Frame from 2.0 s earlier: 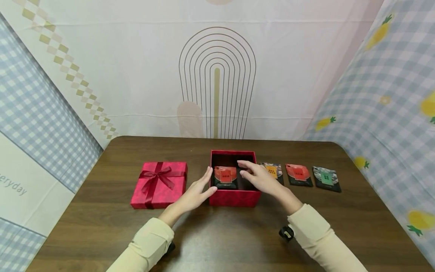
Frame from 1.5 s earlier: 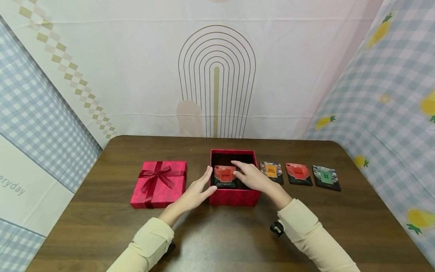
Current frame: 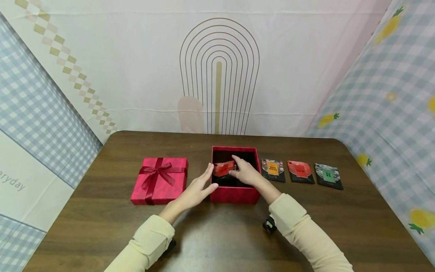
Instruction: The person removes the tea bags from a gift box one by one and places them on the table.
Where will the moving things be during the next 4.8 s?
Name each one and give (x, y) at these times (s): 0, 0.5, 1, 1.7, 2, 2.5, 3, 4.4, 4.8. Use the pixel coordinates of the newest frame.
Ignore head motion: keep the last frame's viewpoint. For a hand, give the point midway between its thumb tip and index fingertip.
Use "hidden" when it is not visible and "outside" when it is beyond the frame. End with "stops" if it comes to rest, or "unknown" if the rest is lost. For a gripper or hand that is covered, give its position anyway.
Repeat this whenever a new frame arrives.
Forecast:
red tea bag: (225, 170) (222, 168) (224, 163) (236, 164) (240, 167) (255, 170) (267, 173) (279, 197) (281, 204)
right hand: (231, 164) (224, 170) (228, 163) (247, 164) (251, 167) (266, 171) (278, 174) (290, 197) (290, 204)

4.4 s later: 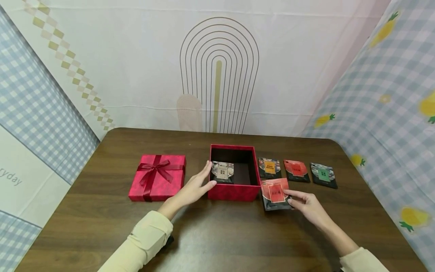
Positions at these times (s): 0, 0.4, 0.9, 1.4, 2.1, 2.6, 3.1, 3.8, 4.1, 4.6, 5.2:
right hand: (286, 195) (286, 202) (284, 196) (283, 195) (272, 178) (249, 167) (238, 166) (230, 165) (229, 167) stops

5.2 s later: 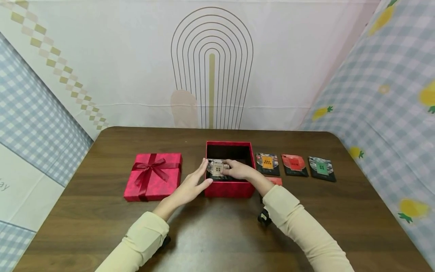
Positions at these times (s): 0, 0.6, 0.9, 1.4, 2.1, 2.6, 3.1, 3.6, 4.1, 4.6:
beige tea bag: (218, 169) (217, 164) (216, 162) (217, 160) (220, 155) (227, 153) (238, 158) (247, 162) (255, 166) (262, 167)
right hand: (223, 165) (220, 163) (218, 165) (221, 162) (226, 158) (235, 156) (246, 160) (256, 164) (263, 169) (271, 170)

